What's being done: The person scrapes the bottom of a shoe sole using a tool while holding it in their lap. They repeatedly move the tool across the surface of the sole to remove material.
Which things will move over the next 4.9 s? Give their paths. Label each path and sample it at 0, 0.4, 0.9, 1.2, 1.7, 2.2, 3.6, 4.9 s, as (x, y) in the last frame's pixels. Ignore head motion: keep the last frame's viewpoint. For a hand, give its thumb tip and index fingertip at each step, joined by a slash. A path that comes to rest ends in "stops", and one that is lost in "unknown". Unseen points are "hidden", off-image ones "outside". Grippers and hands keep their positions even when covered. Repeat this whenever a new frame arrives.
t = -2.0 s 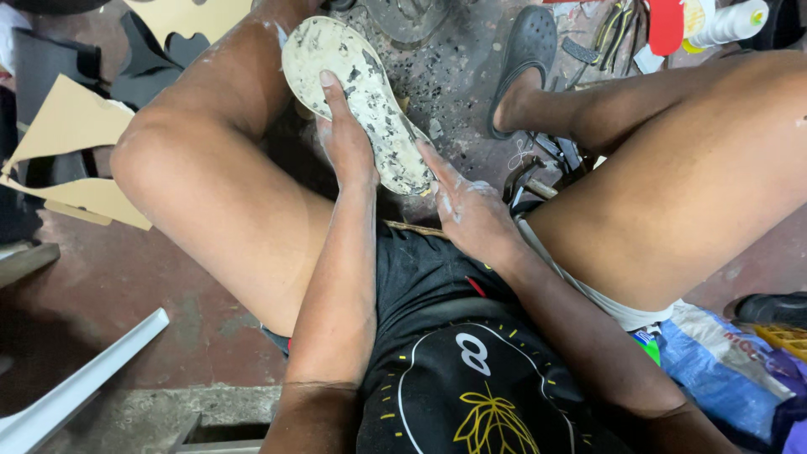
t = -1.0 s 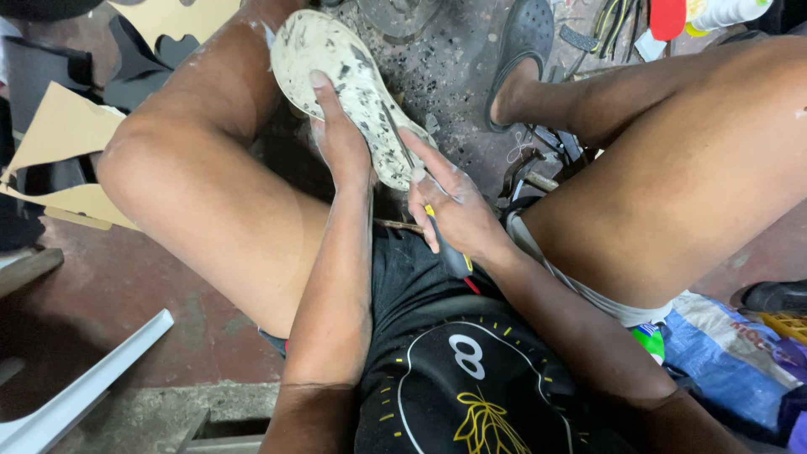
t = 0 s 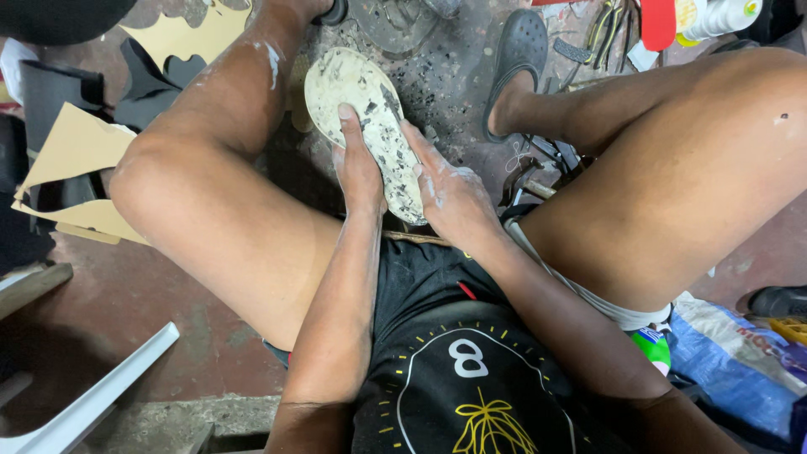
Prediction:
cream shoe with black-speckled sole: (371, 129) (364, 125) (372, 128) (379, 132) (381, 133) (396, 136) (389, 139) (375, 131)
screwdriver with black and yellow handle: (435, 202) (433, 204) (434, 191) (438, 187) (455, 208) (436, 162) (441, 185) (419, 191)
left hand: (341, 112)/(366, 106) (329, 114)/(365, 103) (333, 114)/(371, 101) (337, 113)/(380, 101) (340, 111)/(381, 98) (363, 117)/(395, 110) (356, 118)/(380, 112) (340, 115)/(366, 113)
right hand: (420, 171)/(409, 119) (422, 181)/(408, 129) (431, 191)/(418, 141) (433, 184)/(418, 133) (442, 195)/(425, 144) (437, 173)/(423, 116) (439, 179)/(429, 122) (418, 201)/(405, 147)

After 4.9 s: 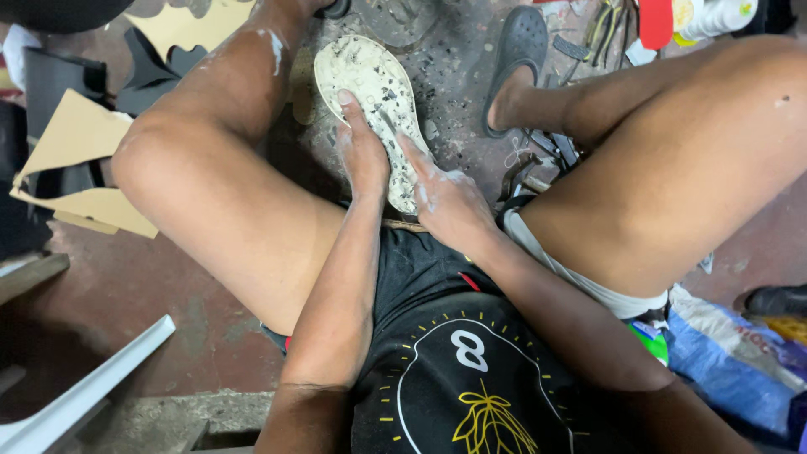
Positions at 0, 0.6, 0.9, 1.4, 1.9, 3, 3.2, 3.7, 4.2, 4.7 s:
cream shoe with black-speckled sole: (376, 116) (387, 129) (382, 107) (393, 103) (354, 65) (361, 70) (360, 87) (364, 103) (351, 101) (375, 110)
screwdriver with black and yellow handle: (419, 174) (439, 168) (463, 192) (449, 198) (440, 180) (446, 199) (443, 179) (423, 182) (415, 179) (421, 204)
left hand: (341, 97)/(367, 100) (340, 103)/(376, 100) (350, 74)/(375, 70) (384, 94)/(396, 90) (330, 75)/(334, 61) (350, 78)/(350, 58) (318, 89)/(352, 69) (328, 90)/(361, 86) (319, 99)/(344, 86) (337, 102)/(368, 92)
right hand: (418, 184)/(406, 129) (423, 154)/(430, 94) (427, 180)/(463, 129) (421, 158)/(444, 112) (440, 182)/(430, 133) (435, 180)/(423, 135) (441, 179)/(434, 128) (424, 194)/(410, 144) (425, 198)/(407, 148) (410, 189)/(397, 144)

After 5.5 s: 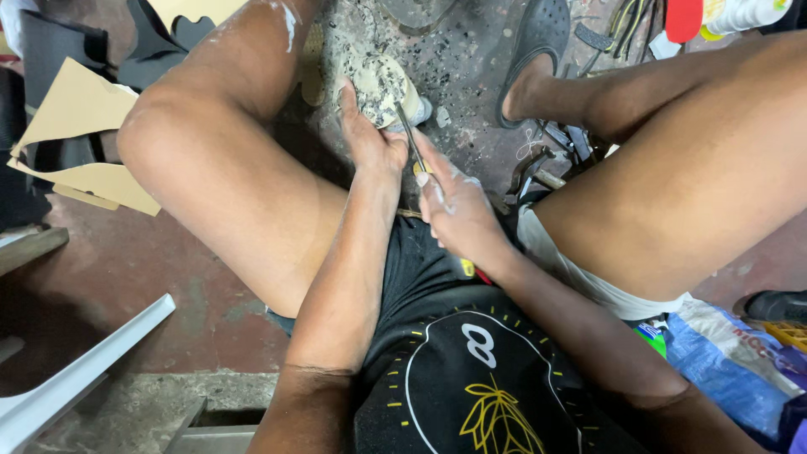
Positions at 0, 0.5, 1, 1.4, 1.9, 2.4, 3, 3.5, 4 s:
cream shoe with black-speckled sole: (381, 88) (364, 68) (388, 52) (375, 57) (367, 68) (389, 86) (401, 99) (374, 63) (377, 67)
screwdriver with black and yellow handle: (431, 187) (447, 182) (458, 181) (454, 195) (438, 184) (435, 185) (441, 190) (447, 197) (452, 199)
left hand: (339, 82)/(365, 69) (338, 79)/(354, 62) (381, 54)/(340, 20) (351, 63)/(364, 44) (329, 62)/(357, 46) (351, 74)/(379, 63) (367, 86)/(397, 79) (339, 66)/(349, 51) (337, 68)/(355, 52)
right hand: (431, 185)/(422, 127) (445, 185)/(438, 132) (459, 193)/(452, 134) (444, 169)/(435, 123) (441, 193)/(426, 143) (430, 186)/(418, 134) (428, 176)/(416, 122) (441, 194)/(429, 142) (443, 194)/(430, 143)

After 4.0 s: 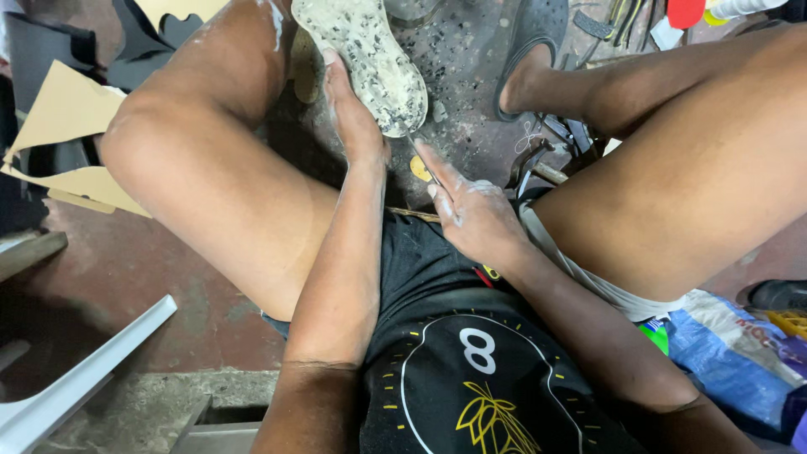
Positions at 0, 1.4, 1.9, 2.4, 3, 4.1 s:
cream shoe with black-speckled sole: (368, 58) (369, 59) (376, 62) (379, 81) (370, 53) (376, 51)
screwdriver with black and yellow handle: (445, 197) (444, 194) (445, 193) (425, 183) (448, 194) (443, 204)
left hand: (326, 60)/(345, 42) (327, 56)/(353, 35) (331, 58)/(356, 41) (331, 75)/(364, 58) (323, 56)/(340, 35) (356, 50)/(336, 46)

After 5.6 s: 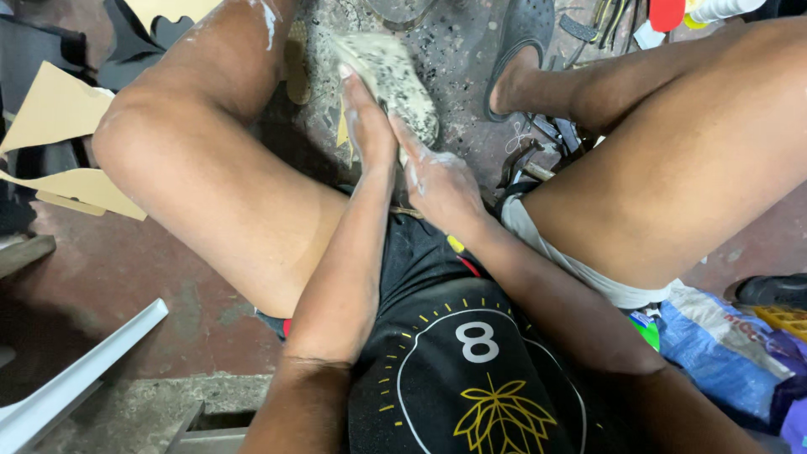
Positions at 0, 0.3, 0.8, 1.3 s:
cream shoe with black-speckled sole: (392, 86) (369, 60) (399, 93) (393, 89)
screwdriver with black and yellow handle: (420, 187) (452, 174) (431, 166) (435, 174)
left hand: (343, 77)/(354, 72) (323, 72)/(357, 48) (366, 79)/(382, 87) (389, 93)/(374, 111)
right hand: (402, 161)/(392, 104) (444, 133)/(435, 118) (429, 107)/(414, 126) (420, 100)/(434, 107)

